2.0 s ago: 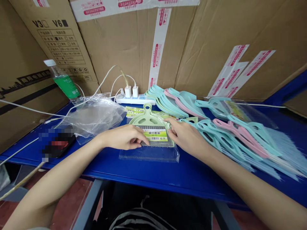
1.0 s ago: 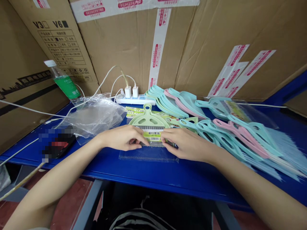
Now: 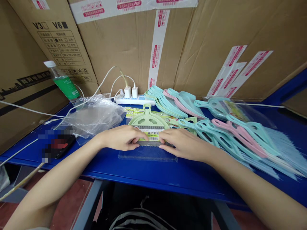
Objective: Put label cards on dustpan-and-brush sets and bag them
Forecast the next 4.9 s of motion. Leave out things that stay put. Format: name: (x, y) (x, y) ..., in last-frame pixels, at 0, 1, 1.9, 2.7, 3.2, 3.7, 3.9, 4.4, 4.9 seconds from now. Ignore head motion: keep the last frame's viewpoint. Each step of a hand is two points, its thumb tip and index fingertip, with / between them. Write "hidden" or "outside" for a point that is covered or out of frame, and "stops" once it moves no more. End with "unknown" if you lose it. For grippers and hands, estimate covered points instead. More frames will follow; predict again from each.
left hand: (136, 145)/(148, 144) (139, 146)/(148, 143) (140, 144)/(148, 142) stops

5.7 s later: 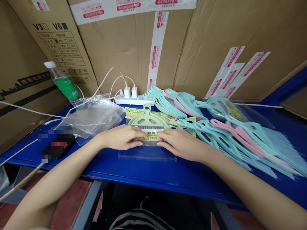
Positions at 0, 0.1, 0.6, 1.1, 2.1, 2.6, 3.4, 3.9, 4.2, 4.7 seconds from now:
left hand: (141, 144)/(148, 142) (141, 145)/(148, 142) (140, 151)/(148, 142) (142, 159)/(148, 142) (138, 167)/(144, 151) (143, 154)/(144, 150) (132, 153)/(132, 149) (119, 154)/(129, 154) (127, 148)/(130, 151) (137, 146)/(135, 148)
right hand: (159, 141)/(164, 146) (159, 142)/(164, 146) (158, 142)/(163, 146) (159, 143)/(164, 146) (159, 140)/(162, 147) (166, 147)/(162, 152) (160, 147)/(163, 155) (174, 162)/(163, 157) (168, 161)/(161, 155) (161, 148)/(160, 150)

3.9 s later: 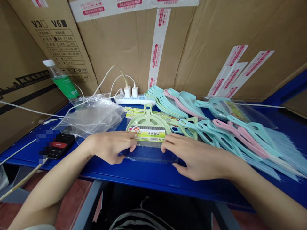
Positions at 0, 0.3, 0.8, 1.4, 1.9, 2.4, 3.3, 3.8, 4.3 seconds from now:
left hand: (120, 155)/(130, 155) (128, 148)/(130, 152) (138, 146)/(136, 148) (137, 142)/(134, 147) (136, 143)/(133, 147) (135, 141)/(132, 146) (137, 141)/(131, 146) (141, 145)/(141, 149) (141, 144)/(140, 149)
right hand: (175, 163)/(164, 157) (169, 162)/(162, 156) (162, 149)/(161, 151) (160, 142)/(162, 149) (158, 142)/(163, 150) (157, 141)/(164, 149) (156, 142)/(162, 148) (155, 144)/(157, 148) (153, 144)/(153, 149)

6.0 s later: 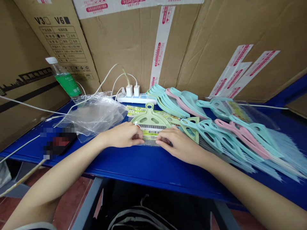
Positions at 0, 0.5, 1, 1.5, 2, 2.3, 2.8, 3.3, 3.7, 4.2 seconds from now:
left hand: (142, 142)/(137, 146) (142, 142)/(135, 146) (142, 141)/(133, 145) (142, 139)/(137, 141) (141, 135)/(138, 138) (140, 133)/(138, 136) (136, 130)/(137, 134) (136, 131)/(148, 136) (138, 131)/(147, 137) (129, 130)/(138, 139)
right hand: (157, 140)/(162, 147) (157, 140)/(163, 147) (156, 140)/(166, 148) (159, 136)/(162, 142) (160, 134)/(160, 140) (161, 134)/(157, 137) (168, 133)/(157, 137) (169, 135)/(155, 139) (166, 138)/(154, 139) (170, 136)/(162, 142)

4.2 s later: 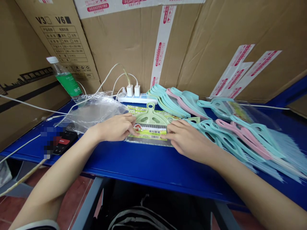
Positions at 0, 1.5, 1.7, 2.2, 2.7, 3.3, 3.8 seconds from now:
left hand: (130, 130)/(139, 139) (124, 126)/(129, 134) (128, 127)/(129, 134) (131, 129)/(128, 132) (139, 127)/(131, 128) (135, 134)/(127, 137) (131, 128)/(127, 128)
right hand: (170, 136)/(163, 142) (179, 135)/(174, 141) (177, 135)/(174, 141) (170, 134)/(169, 136) (167, 133)/(165, 128) (169, 132)/(163, 130) (170, 130)/(161, 125)

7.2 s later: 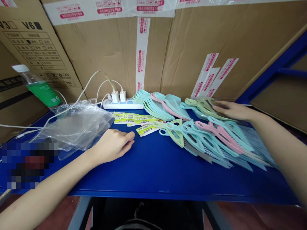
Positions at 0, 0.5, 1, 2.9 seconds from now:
left hand: (132, 139)/(126, 145) (129, 138)/(125, 144) (127, 139)/(124, 143) (133, 141)/(137, 135)

